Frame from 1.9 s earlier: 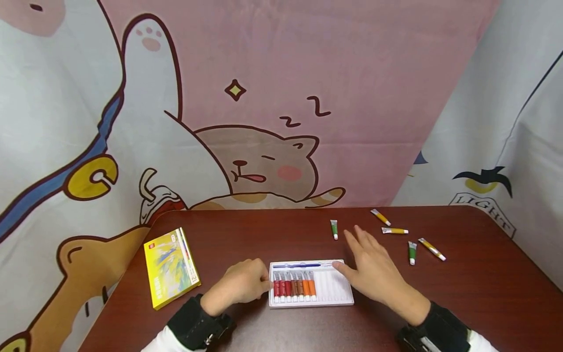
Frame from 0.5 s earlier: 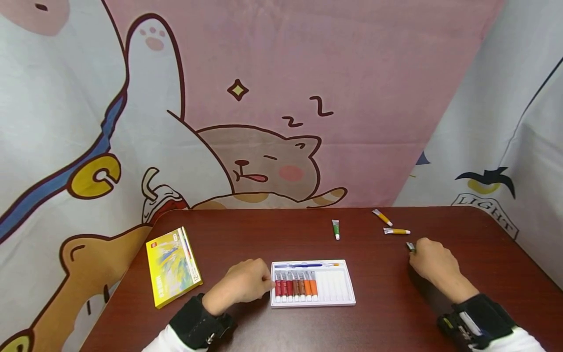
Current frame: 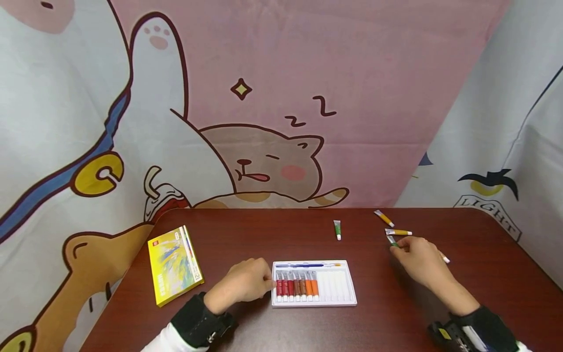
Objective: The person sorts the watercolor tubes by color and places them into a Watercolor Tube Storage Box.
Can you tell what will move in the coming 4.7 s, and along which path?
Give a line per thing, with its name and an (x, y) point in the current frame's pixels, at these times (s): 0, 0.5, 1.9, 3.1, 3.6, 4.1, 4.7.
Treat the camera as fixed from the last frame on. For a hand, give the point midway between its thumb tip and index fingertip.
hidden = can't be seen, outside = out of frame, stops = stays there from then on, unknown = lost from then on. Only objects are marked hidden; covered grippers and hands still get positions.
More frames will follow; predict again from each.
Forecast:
dark green paint tube: (393, 242) (352, 253) (320, 282) (320, 285) stops
right hand: (396, 251) (354, 260) (319, 293) (322, 296) (322, 297) (322, 297) (319, 286)

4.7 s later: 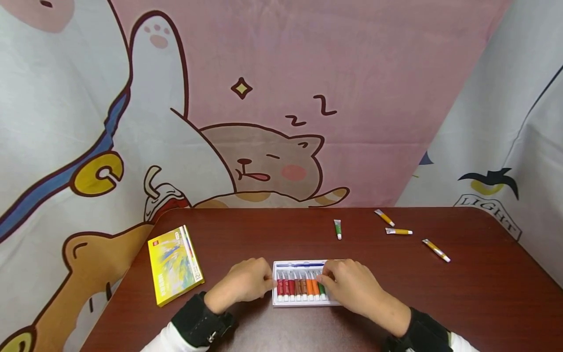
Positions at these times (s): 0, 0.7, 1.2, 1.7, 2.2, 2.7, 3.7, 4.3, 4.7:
light green paint tube: (338, 229) (338, 228) (338, 227) (336, 228) (338, 230) (338, 242) (328, 278) (327, 284) (327, 285)
right hand: (319, 285) (328, 236) (337, 231) (339, 234) (343, 240) (342, 252) (333, 290) (331, 295) (332, 296)

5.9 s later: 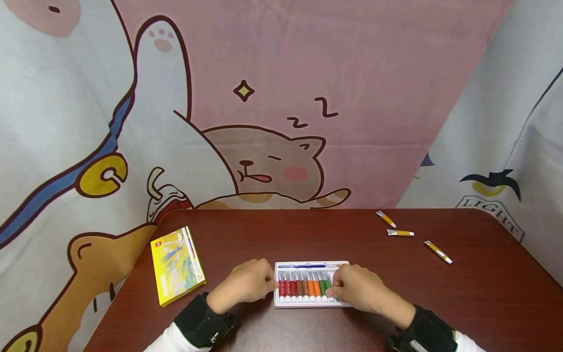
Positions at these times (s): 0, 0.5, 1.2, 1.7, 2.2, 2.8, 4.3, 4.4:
ochre yellow paint tube: (438, 251) (438, 251) (438, 251) (438, 251) (438, 251) (438, 251) (427, 248) (424, 247)
right hand: (332, 300) (332, 301) (333, 301) (340, 280) (384, 255) (433, 249) (431, 254) (428, 253)

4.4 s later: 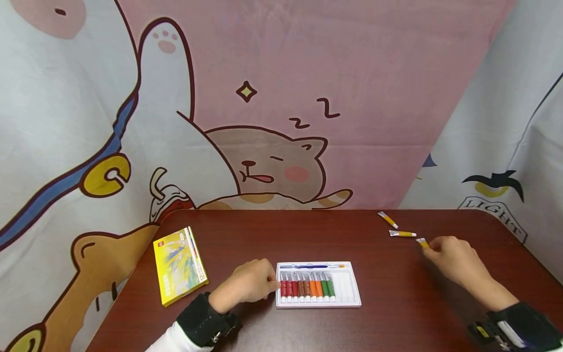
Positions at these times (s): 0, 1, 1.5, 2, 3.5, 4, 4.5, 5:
ochre yellow paint tube: (427, 247) (371, 258) (346, 271) (339, 281) stops
right hand: (430, 253) (370, 263) (344, 277) (335, 285) (341, 298) stops

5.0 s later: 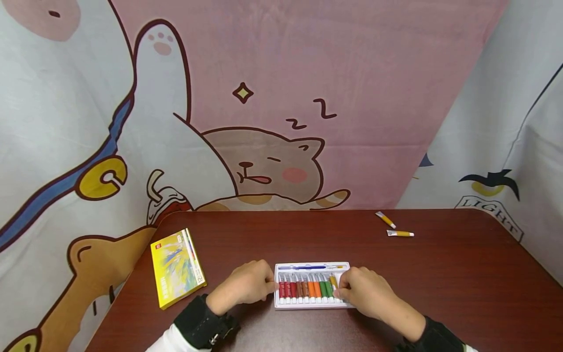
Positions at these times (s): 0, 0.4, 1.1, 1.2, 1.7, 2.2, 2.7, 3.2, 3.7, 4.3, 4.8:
yellow paint tube: (400, 234) (400, 234) (400, 234) (400, 234) (400, 234) (400, 234) (398, 234) (399, 235) (388, 235) (369, 247) (357, 263)
right hand: (338, 300) (338, 300) (340, 286) (343, 278) (372, 248) (396, 236) (401, 239) (403, 241) (390, 241) (370, 255) (356, 272)

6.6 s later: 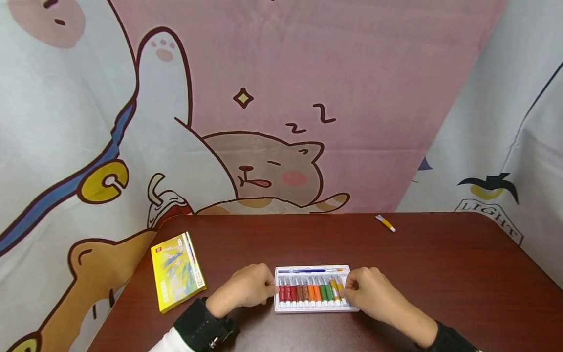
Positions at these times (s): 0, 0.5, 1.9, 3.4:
right hand: (344, 299) (345, 302) (343, 292) (385, 228)

